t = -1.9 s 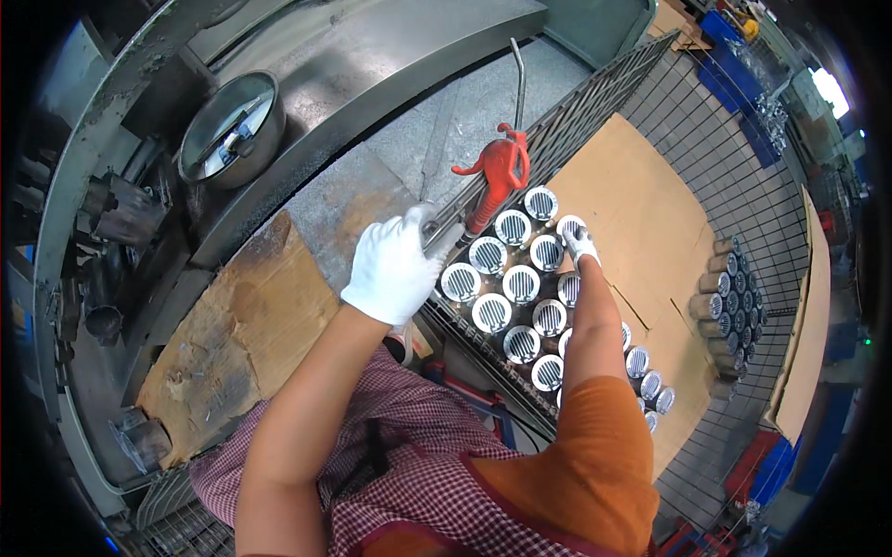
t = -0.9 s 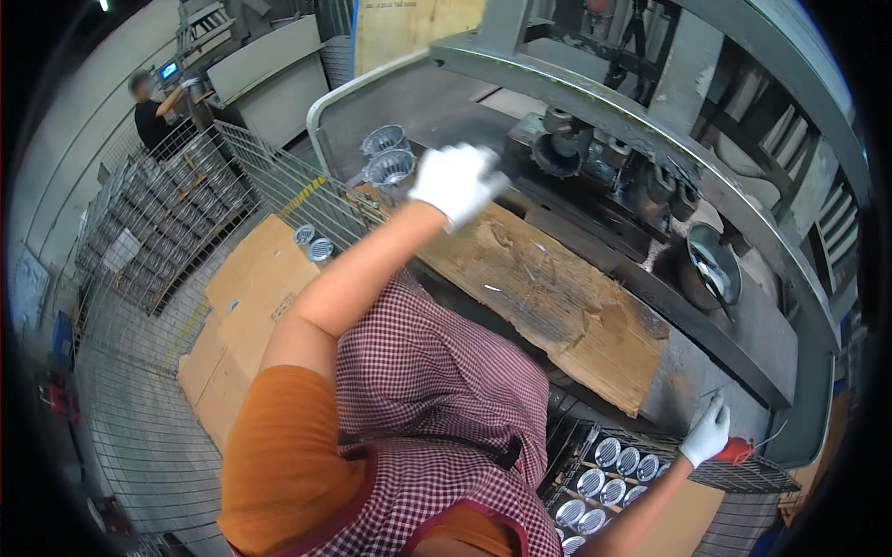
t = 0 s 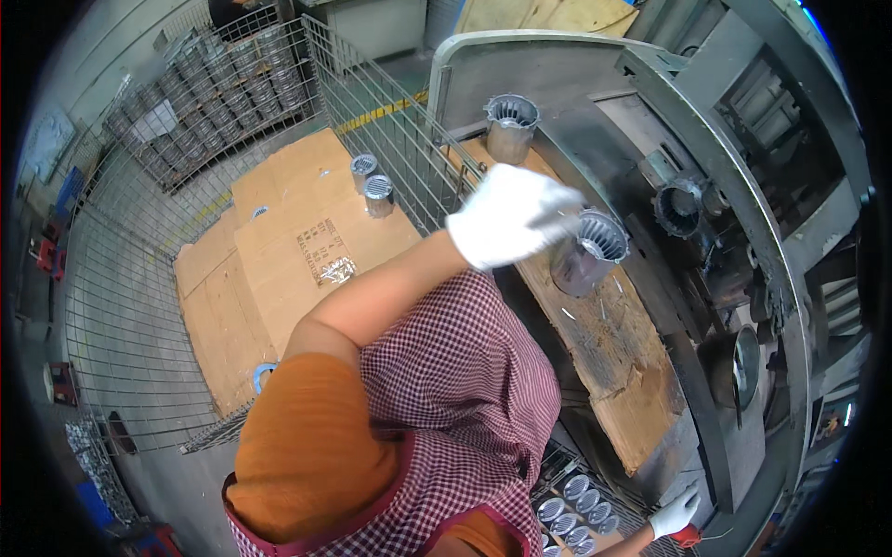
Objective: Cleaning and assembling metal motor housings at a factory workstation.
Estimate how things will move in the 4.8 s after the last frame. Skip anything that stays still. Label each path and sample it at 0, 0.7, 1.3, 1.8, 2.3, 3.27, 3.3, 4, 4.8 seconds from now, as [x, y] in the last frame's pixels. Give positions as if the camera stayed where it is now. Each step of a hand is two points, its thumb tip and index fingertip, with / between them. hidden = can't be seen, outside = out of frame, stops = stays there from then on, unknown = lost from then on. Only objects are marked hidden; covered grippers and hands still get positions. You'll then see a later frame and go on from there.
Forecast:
finned metal motor housing: [379, 195] [375, 194] [372, 225] [365, 251] [366, 212] [528, 168] stops
left hand: [573, 226]/[574, 200] [388, 208]/[383, 190] [385, 235]/[379, 221] [373, 255]/[365, 249] [360, 212]/[352, 204] [658, 254]/[656, 224] [672, 279]/[672, 250] [605, 356]/[613, 334] [607, 363]/[618, 339]

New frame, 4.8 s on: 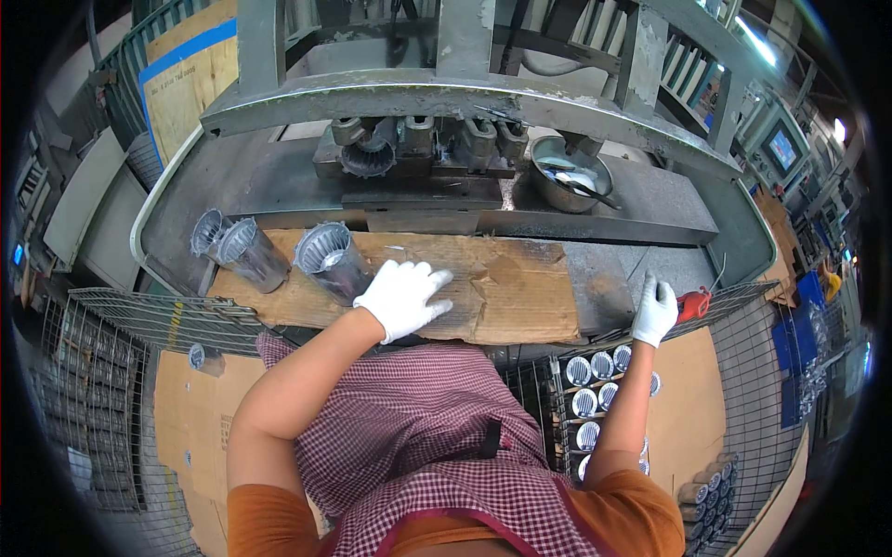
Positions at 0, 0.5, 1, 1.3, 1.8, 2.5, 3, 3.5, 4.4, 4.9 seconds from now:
finned metal motor housing: [475, 148] [475, 148] [475, 148] [475, 148] [475, 148] [475, 148] [475, 148] [466, 129] [444, 276] [449, 276]
finned metal motor housing: [368, 150] [368, 150] [368, 150] [368, 150] [368, 150] [368, 150] [368, 150] [368, 150] [315, 142] [427, 129]
left hand: [449, 306]/[442, 279] [439, 319]/[426, 300] [454, 306]/[447, 277] [440, 322]/[430, 301] [445, 318]/[436, 296] [441, 325]/[434, 301] [443, 322]/[436, 299] [458, 306]/[454, 280] [343, 144]/[330, 151] [437, 150]/[426, 140]
right hand: [651, 276]/[651, 287] [649, 275]/[650, 286] [651, 276]/[651, 285] [650, 276]/[650, 285] [650, 276]/[649, 287] [651, 274]/[652, 297] [656, 267]/[664, 268] [482, 118]/[489, 106] [441, 296]/[451, 260] [425, 182]/[452, 184]

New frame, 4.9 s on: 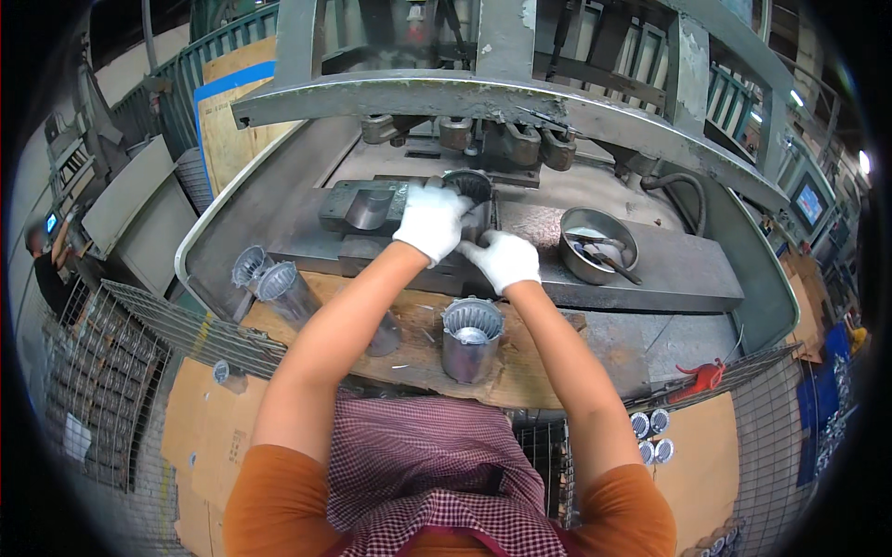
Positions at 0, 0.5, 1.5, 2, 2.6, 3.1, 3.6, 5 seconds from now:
finned metal motor housing: [383, 333] [369, 319] [373, 204] [363, 211] [373, 213] stops
finned metal motor housing: [471, 340] [471, 340] [471, 340] [471, 340] [504, 331] [534, 351] [515, 353] [498, 334]
red air blow gun: [704, 379] [704, 379] [704, 379] [704, 379] [708, 374] [574, 414] [565, 399] [659, 379]
left hand: [473, 220]/[463, 209] [406, 280]/[365, 289] [400, 205]/[380, 207] [390, 227]/[368, 226] [521, 367]/[518, 319] [542, 383]/[555, 351] [516, 385]/[524, 361] [498, 365]/[484, 328]
right hand: [459, 248]/[486, 251] [466, 235]/[483, 236] [680, 351]/[674, 350] [684, 348]/[678, 347] [692, 362]/[701, 352] [547, 421]/[554, 417] [541, 407]/[551, 402] [633, 374]/[643, 368]

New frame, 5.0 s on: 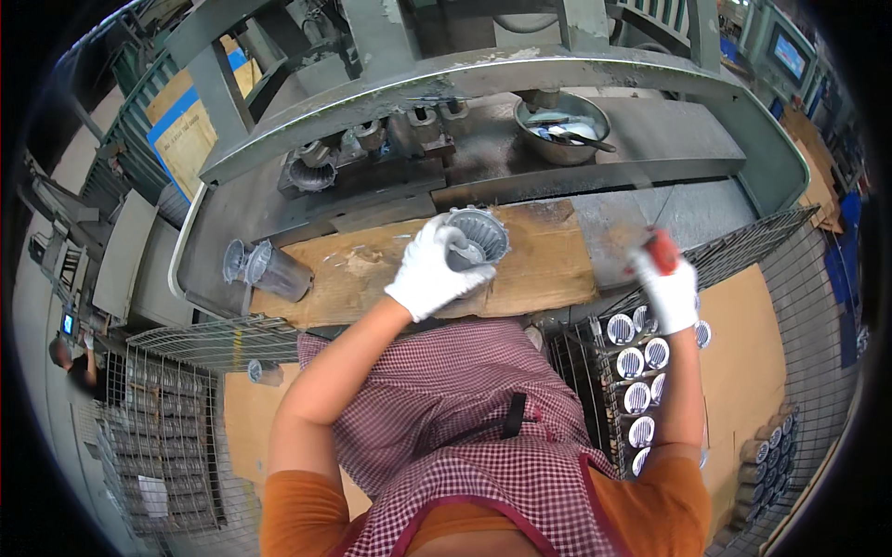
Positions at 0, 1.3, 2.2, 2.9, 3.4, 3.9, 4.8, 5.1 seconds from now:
finned metal motor housing: [472, 242] [468, 252] [477, 270] [489, 293] [501, 311] [531, 328] [706, 371] [691, 366]
red air blow gun: [661, 251] [719, 245] stops
dark-handled brush: [577, 138] [463, 106] [571, 120] [575, 136] stops
left hand: [485, 274]/[459, 241] [455, 266]/[440, 241] [456, 316]/[441, 267] [456, 353]/[428, 299] [461, 367]/[439, 310] [460, 361]/[466, 271] [391, 305]/[392, 261] [411, 309]/[415, 266]
right hand: [632, 251]/[644, 243] [503, 123]/[504, 110] [582, 123]/[598, 119] [563, 239]/[556, 238] [516, 263]/[459, 264] [598, 315]/[531, 304] [709, 357]/[726, 366] [693, 359]/[702, 361]

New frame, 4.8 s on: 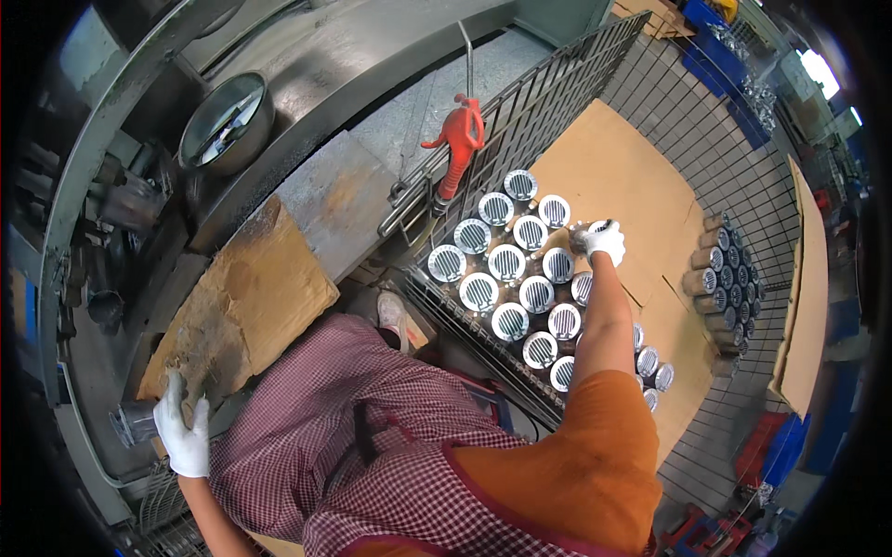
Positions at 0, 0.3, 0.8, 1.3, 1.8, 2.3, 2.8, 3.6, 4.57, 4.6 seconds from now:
finned metal motor housing: [142, 422] [142, 422] [142, 422] [154, 401] [158, 398] [167, 381] stops
finned metal motor housing: [221, 480] [221, 480] [221, 480] [221, 480] [221, 480] [221, 480] [227, 481] [310, 453] [156, 418] [154, 414]
left hand: [199, 404]/[171, 373] [214, 398]/[188, 364] [179, 369]/[163, 360] [137, 378]/[143, 383] [127, 412]/[118, 399] [228, 480]/[236, 484] [231, 478]/[234, 482] [305, 462]/[317, 465] [137, 384]/[138, 394] [137, 382]/[137, 393]
right hand: [581, 228]/[609, 225] [567, 234]/[581, 229] [522, 146]/[538, 118] [392, 130]/[408, 129] [427, 111]/[443, 98] [427, 163]/[461, 132] [456, 161]/[490, 125] [434, 154]/[454, 150] [399, 123]/[415, 114] [400, 123]/[416, 115]

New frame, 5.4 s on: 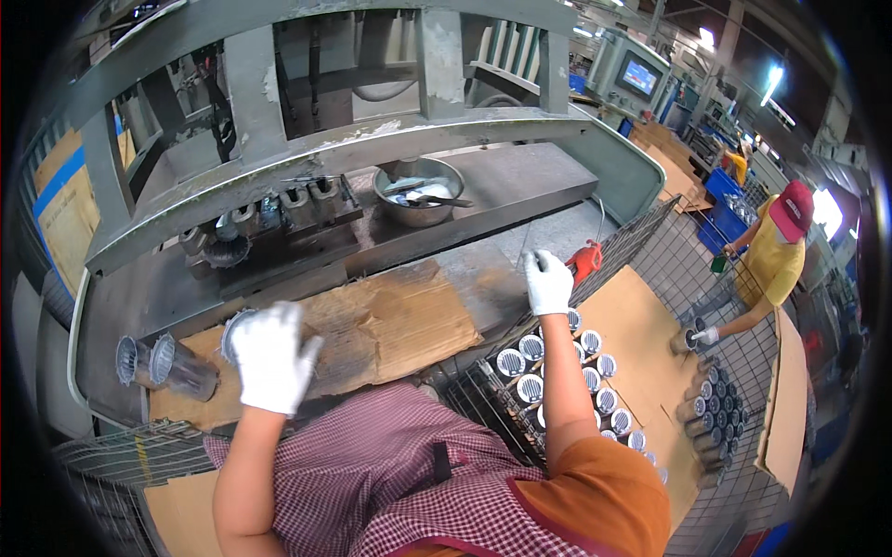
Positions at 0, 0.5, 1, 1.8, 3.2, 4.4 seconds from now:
left hand: [315, 347]/[296, 316] [258, 349]/[239, 328] [254, 320]/[239, 297] [335, 378]/[314, 358] [339, 377]/[322, 356] [345, 375]/[327, 351]

